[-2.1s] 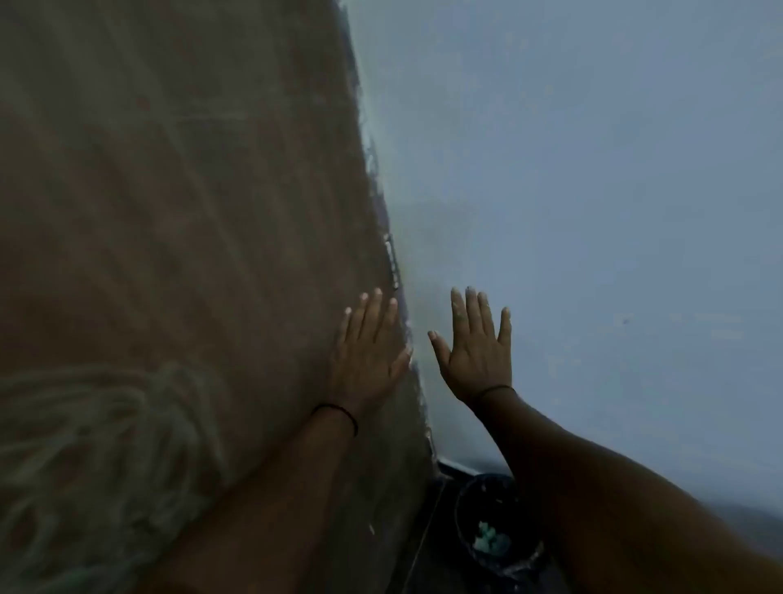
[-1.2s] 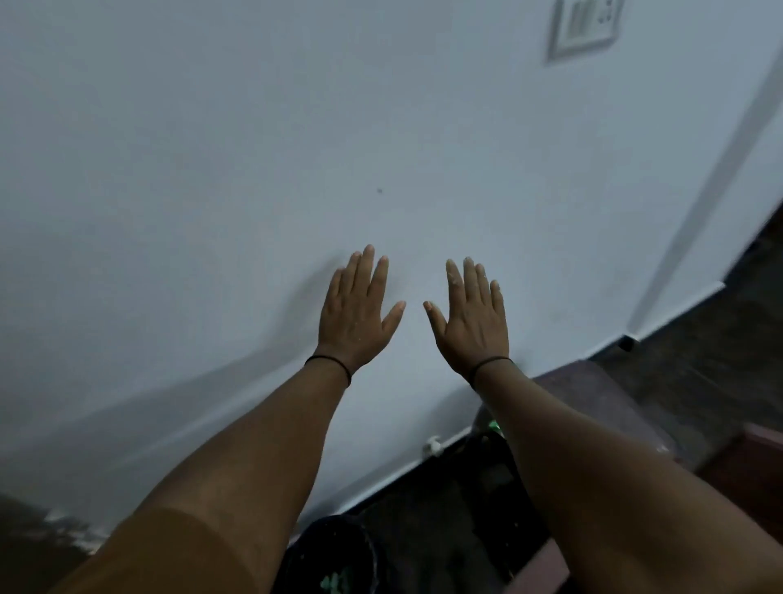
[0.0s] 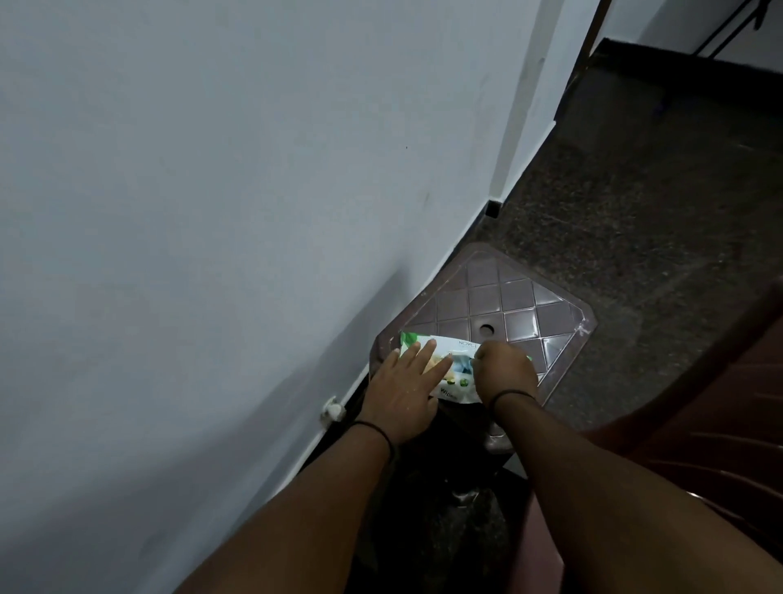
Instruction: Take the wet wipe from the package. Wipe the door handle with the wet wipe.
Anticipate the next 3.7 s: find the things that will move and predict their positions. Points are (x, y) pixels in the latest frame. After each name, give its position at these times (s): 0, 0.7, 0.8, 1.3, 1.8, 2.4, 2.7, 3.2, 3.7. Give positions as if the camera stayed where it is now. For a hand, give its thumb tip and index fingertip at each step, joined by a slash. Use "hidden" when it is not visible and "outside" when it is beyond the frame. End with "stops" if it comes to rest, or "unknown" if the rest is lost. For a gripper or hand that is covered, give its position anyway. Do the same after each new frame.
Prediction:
light blue wet wipe: (466, 364) (464, 356) (465, 355) (468, 357) (440, 364) outside hidden hidden hidden
left hand: (433, 394)/(447, 351) (441, 399)/(446, 365) (440, 396)/(445, 365) (444, 345)/(459, 342) (421, 345)/(428, 352) outside unknown
right hand: (479, 357)/(479, 357) (477, 347)/(475, 356) (481, 342)/(479, 346) (484, 340)/(478, 340) (456, 364)/(449, 356) outside unknown

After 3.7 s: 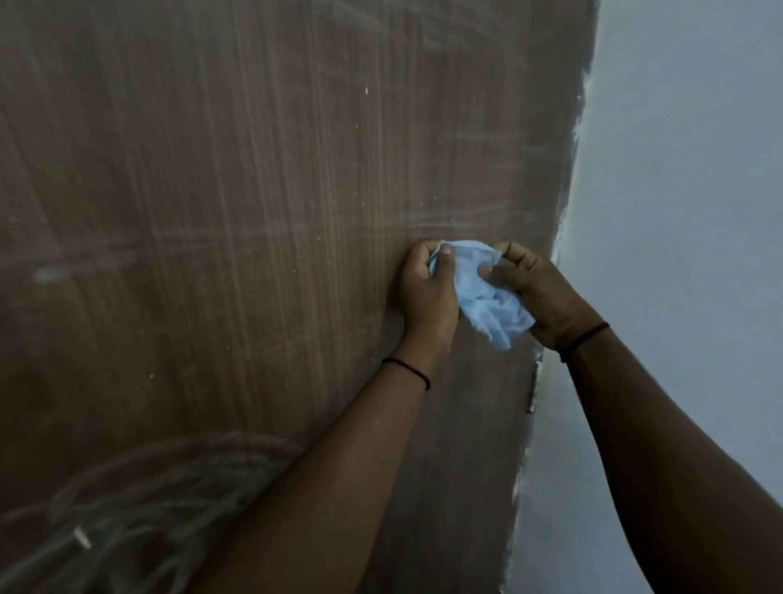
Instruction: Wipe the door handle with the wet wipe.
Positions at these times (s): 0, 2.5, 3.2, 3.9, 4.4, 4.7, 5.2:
light blue wet wipe: (482, 290) (89, 570) outside outside outside outside outside
left hand: (442, 249)/(451, 256) (32, 581)/outside outside outside outside outside outside
right hand: (479, 275)/(478, 264) (144, 522)/(121, 518) (145, 574)/(111, 551) outside outside outside outside

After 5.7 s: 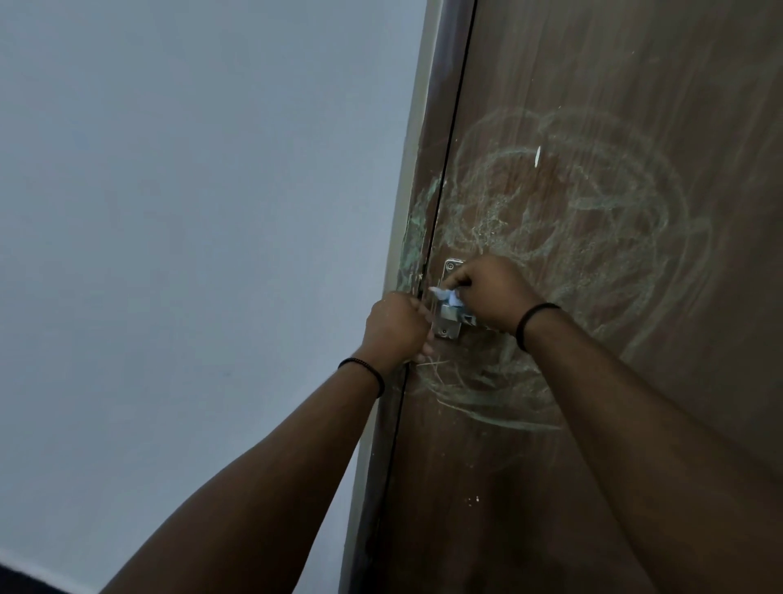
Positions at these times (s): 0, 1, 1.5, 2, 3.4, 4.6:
light blue wet wipe: (450, 301) (502, 320) (507, 322) (483, 306) (471, 304) (459, 323)
left hand: (418, 323)/(430, 328) (435, 302)/(448, 295) (447, 303)/(446, 299) (426, 302)/(444, 303) (442, 308)/(443, 310) (418, 335)/(429, 322)
right hand: (463, 294)/(445, 294) (508, 318)/(502, 316) (507, 319)/(505, 316) (485, 302)/(479, 301) (461, 332)/(453, 324) (467, 332)/(464, 331)

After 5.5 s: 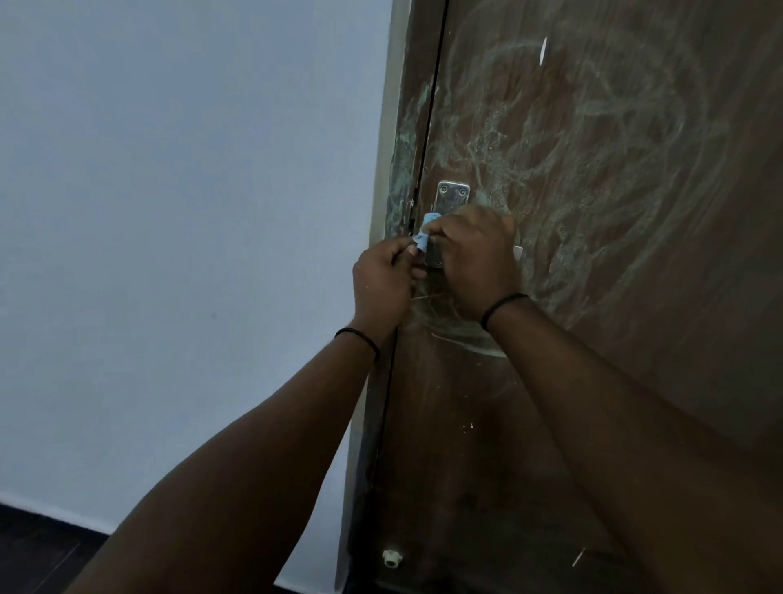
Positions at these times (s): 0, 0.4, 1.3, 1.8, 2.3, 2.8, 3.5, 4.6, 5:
light blue wet wipe: (427, 231) (420, 228) (450, 196) (444, 184) (434, 183) (442, 182) (439, 186) (468, 204) (460, 221)
left hand: (411, 246)/(425, 250) (415, 260)/(432, 256) (438, 232)/(435, 222) (441, 234)/(441, 232) (443, 234)/(441, 234) (445, 236)/(443, 234) (444, 236)/(441, 233) (450, 237)/(434, 246) (450, 236)/(443, 240)
right hand: (435, 233)/(431, 234) (424, 227)/(419, 230) (469, 190)/(462, 190) (460, 180)/(450, 187) (444, 175)/(440, 183) (454, 173)/(445, 171) (446, 182)/(444, 184) (465, 208)/(468, 209) (475, 217)/(465, 222)

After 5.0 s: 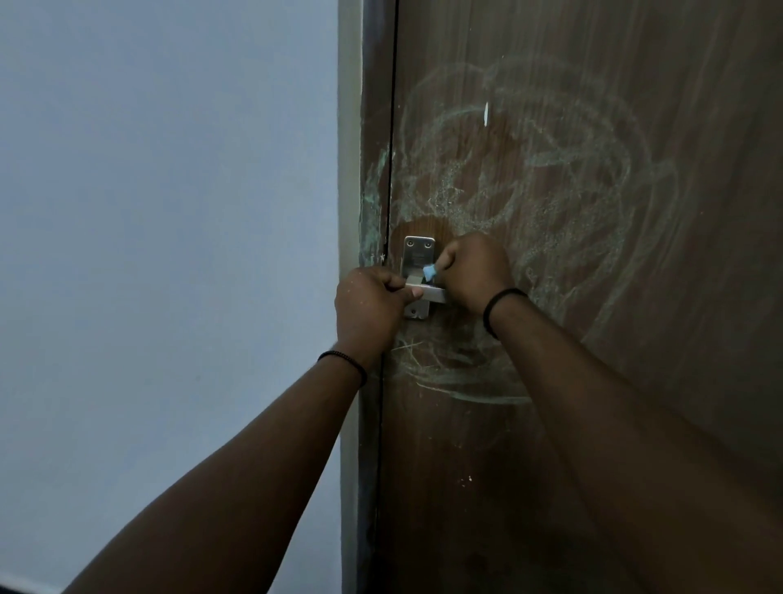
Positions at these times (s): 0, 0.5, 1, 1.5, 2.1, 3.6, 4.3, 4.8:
light blue wet wipe: (429, 272) (428, 272) (429, 245) (429, 270) (399, 249) (419, 261) (442, 262) (412, 270)
left hand: (418, 288)/(411, 293) (417, 287)/(409, 296) (417, 289)/(403, 302) (415, 289)/(406, 302) (415, 286)/(400, 317) (396, 376)/(388, 346) (403, 324)/(403, 313) (402, 295)/(402, 274)
right hand: (444, 266)/(434, 273) (443, 268)/(432, 273) (445, 245)/(434, 244) (448, 266)/(436, 269) (414, 237)/(400, 244) (432, 271)/(424, 267) (456, 266)/(443, 264) (426, 267)/(417, 263)

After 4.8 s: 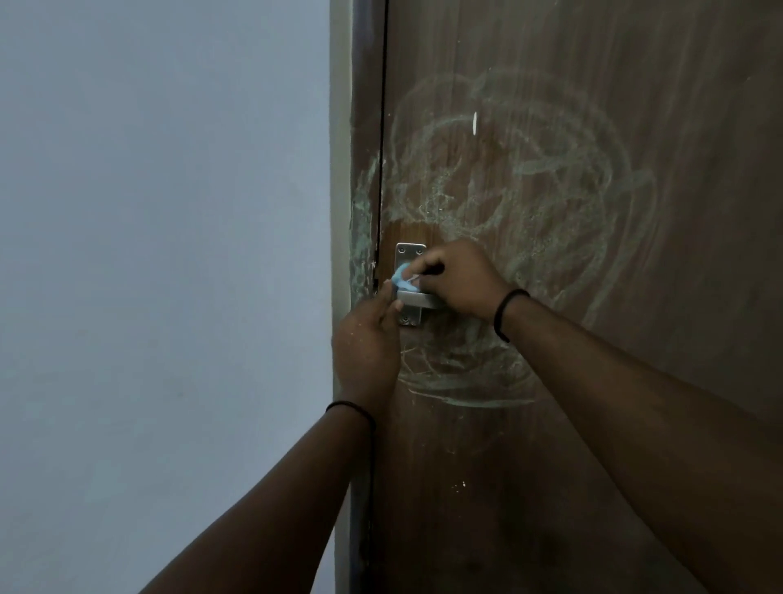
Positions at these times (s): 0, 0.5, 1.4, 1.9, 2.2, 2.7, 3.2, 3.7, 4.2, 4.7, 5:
light blue wet wipe: (404, 277) (393, 287) (416, 286) (411, 295) (489, 312) (426, 290) (456, 309) (412, 310) (394, 305) (420, 305) (449, 309)
left hand: (395, 303)/(394, 282) (397, 295)/(398, 316) (399, 295)/(389, 318) (399, 292)/(389, 316) (398, 293)/(389, 317) (397, 294)/(388, 317) (392, 308)/(392, 327) (376, 311)/(380, 329) (377, 299)/(381, 295) (412, 292)/(402, 294) (406, 296)/(400, 298)
right hand: (418, 274)/(409, 270) (408, 284)/(394, 283) (420, 296)/(420, 294) (421, 295)/(410, 285) (495, 303)/(480, 297) (438, 301)/(419, 289) (475, 314)/(465, 301) (408, 315)/(407, 302) (394, 312)/(386, 303) (427, 309)/(415, 292) (450, 308)/(440, 291)

